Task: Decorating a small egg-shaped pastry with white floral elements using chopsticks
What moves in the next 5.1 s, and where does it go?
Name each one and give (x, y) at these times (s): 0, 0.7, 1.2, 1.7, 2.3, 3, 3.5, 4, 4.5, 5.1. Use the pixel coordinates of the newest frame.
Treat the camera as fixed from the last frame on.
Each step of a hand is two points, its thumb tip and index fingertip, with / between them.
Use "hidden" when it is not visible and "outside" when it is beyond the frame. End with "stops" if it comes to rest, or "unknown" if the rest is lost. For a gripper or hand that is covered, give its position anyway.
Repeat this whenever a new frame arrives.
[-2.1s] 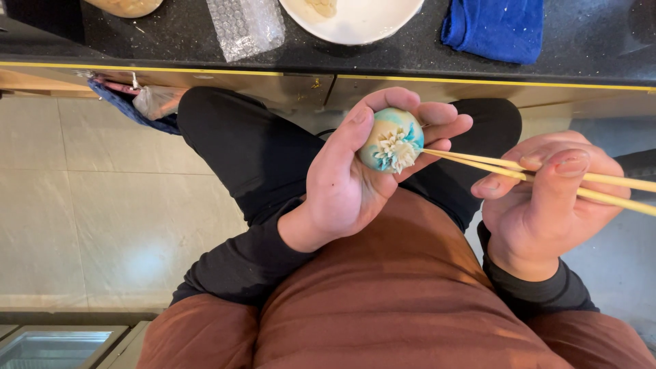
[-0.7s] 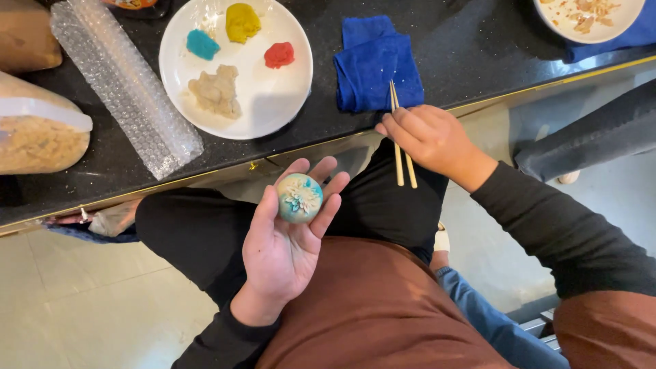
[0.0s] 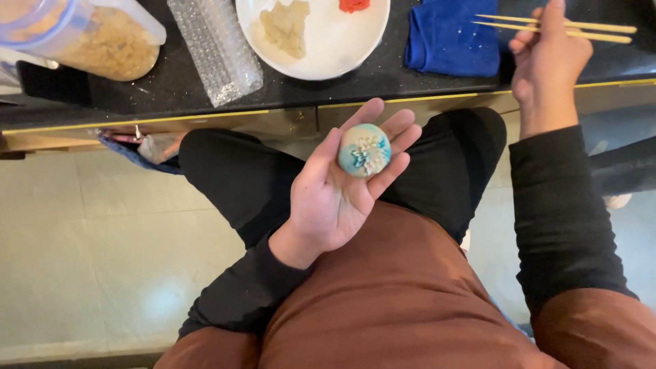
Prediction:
blue and white flower pastry: (364, 151) (375, 173) (375, 175) (376, 176) (373, 174) (366, 166) (365, 167) (364, 168) (364, 169) (365, 173)
pair of wooden chopsticks: (554, 28) (535, 193) (522, 209) (516, 207) (512, 201) (510, 185) (509, 186) (509, 184) stops
left hand: (341, 129)/(380, 104) (352, 141)/(415, 128) (355, 143)/(418, 140) (356, 145)/(418, 140) (354, 148)/(413, 137) (346, 150)/(386, 136) (344, 150)/(384, 138) (344, 151)/(383, 140) (345, 151)/(385, 142) (347, 155)/(385, 147)
right hand: outside/(536, 14) (503, 179)/(553, 177) (521, 182)/(546, 184) (557, 203)/(522, 187) (548, 197)/(518, 184) (537, 167)/(497, 176) (529, 167)/(492, 179) (523, 164)/(486, 173) (520, 160)/(490, 173) (513, 156)/(486, 171)

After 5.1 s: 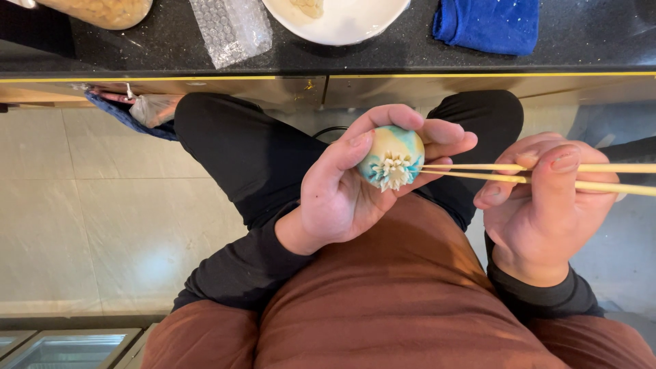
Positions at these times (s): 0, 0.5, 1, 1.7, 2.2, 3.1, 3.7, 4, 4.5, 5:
pair of wooden chopsticks: (543, 175) (542, 177) (542, 179) (569, 173) (564, 179) (548, 179) (545, 179) (546, 178) (541, 175) (535, 173)
left hand: (373, 135)/(417, 129) (375, 139)/(417, 131) (372, 131)/(415, 123) (372, 136)/(428, 99) (371, 105)/(431, 121) (375, 108)/(436, 122) (373, 110)/(433, 124) (374, 110)/(433, 127) (366, 110)/(424, 121) (368, 112)/(422, 122)
right hand: (558, 150)/(520, 163) (558, 152)/(519, 170) (564, 151)/(515, 180) (612, 150)/(577, 161) (622, 159)/(571, 165) (597, 165)/(551, 164) (589, 164)/(549, 165) (589, 163)/(552, 169) (579, 153)/(533, 165) (566, 152)/(528, 162)

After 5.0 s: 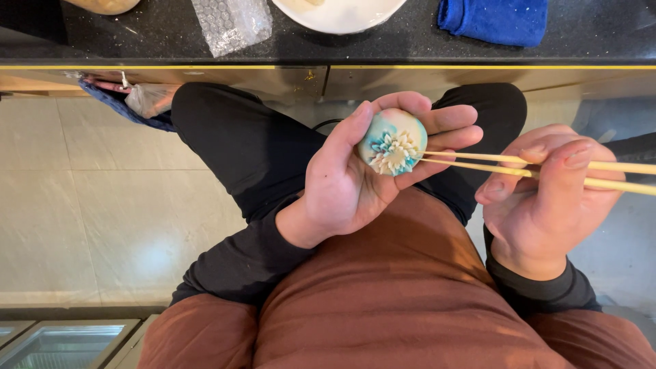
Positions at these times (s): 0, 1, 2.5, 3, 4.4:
pair of wooden chopsticks: (543, 169) (543, 167) (549, 174) (574, 174) (539, 174)
left hand: (372, 104)/(428, 115) (371, 103)/(429, 114) (371, 103)/(426, 111) (368, 99)/(439, 85) (367, 92)/(430, 112)
right hand: (576, 148)/(536, 157) (575, 143)/(533, 157) (593, 154)/(552, 165) (637, 159)/(584, 163) (592, 165)/(550, 158)

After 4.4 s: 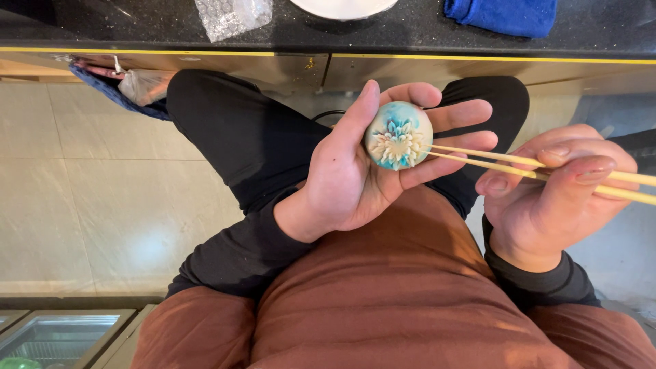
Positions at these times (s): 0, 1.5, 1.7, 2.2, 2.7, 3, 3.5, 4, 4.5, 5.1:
blue and white flower pastry: (399, 135) (395, 134) (394, 134) (395, 136) (393, 136) (394, 137) (395, 136) (393, 135) (394, 125) (401, 117)
pair of wooden chopsticks: (548, 170) (558, 164) (562, 163) (555, 161) (554, 160) (556, 163) (557, 166) (556, 166) (591, 149) outside
left hand: (374, 81)/(439, 103) (369, 85)/(429, 101) (366, 86)/(425, 101) (367, 90)/(426, 103) (368, 92)/(425, 101) (369, 93)/(427, 106) (372, 93)/(427, 101) (369, 91)/(425, 102) (358, 81)/(427, 90) (379, 79)/(428, 83)
right hand: (605, 161)/(559, 154) (575, 143)/(549, 154) (578, 137)/(528, 150) (571, 132)/(525, 151) (570, 133)/(522, 153) (571, 137)/(530, 154) (575, 140)/(527, 158) (582, 142)/(552, 155) (653, 117)/(594, 138) outside

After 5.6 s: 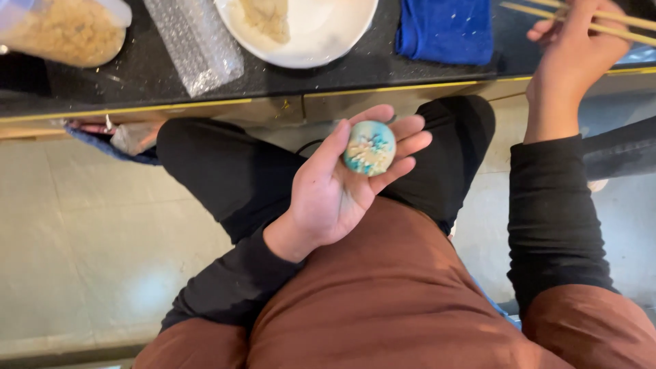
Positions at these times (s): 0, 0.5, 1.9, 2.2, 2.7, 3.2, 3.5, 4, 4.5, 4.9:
blue and white flower pastry: (369, 148) (364, 156) (372, 178) (371, 179) (366, 173) stops
pair of wooden chopsticks: (579, 18) (571, 55) (513, 210) (515, 209) (514, 195) (508, 186) (503, 184) (504, 187) stops
left hand: (348, 124)/(391, 112) (340, 131)/(389, 115) (350, 151)/(409, 140) (346, 153)/(409, 141) (342, 149)/(395, 134) (342, 149)/(394, 135) (341, 150)/(392, 136) (339, 149)/(390, 135) (341, 152)/(389, 137) (344, 152)/(388, 136)
right hand: outside/(570, 8) (602, 41)/(574, 49) (556, 202)/(522, 190) (553, 202)/(530, 199) (495, 183)/(562, 182) (549, 161)/(508, 177) (539, 160)/(500, 172) (537, 163)/(500, 178) (538, 165)/(499, 179) (540, 165)/(506, 183)

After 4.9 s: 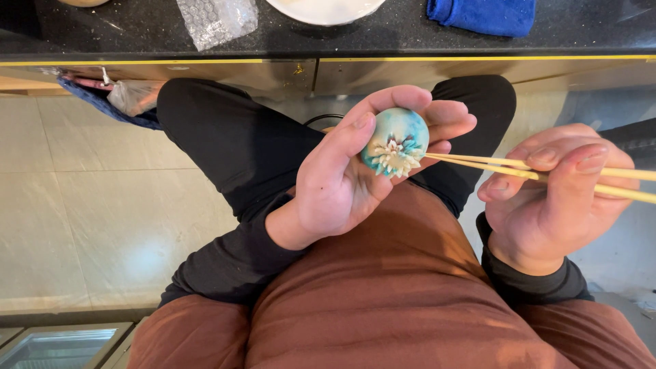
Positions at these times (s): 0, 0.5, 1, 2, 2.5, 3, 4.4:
blue and white flower pastry: (395, 141) (391, 136) (387, 122) (388, 105) (396, 122) (399, 117) (387, 115)
pair of wooden chopsticks: (546, 171) (548, 170) (566, 174) (571, 49) (618, 66) (607, 56) (586, 144)
left hand: (375, 118)/(426, 103) (369, 111)/(422, 98) (350, 90)/(414, 70) (366, 83)/(402, 59) (378, 101)/(428, 77) (393, 114)/(430, 75) (372, 113)/(408, 67)
right hand: (593, 146)/(545, 165) (601, 146)/(546, 163) (629, 155)/(569, 158) (590, 22)/(563, 30) (645, 36)/(602, 44) (637, 29)/(597, 36) (615, 121)/(560, 127)

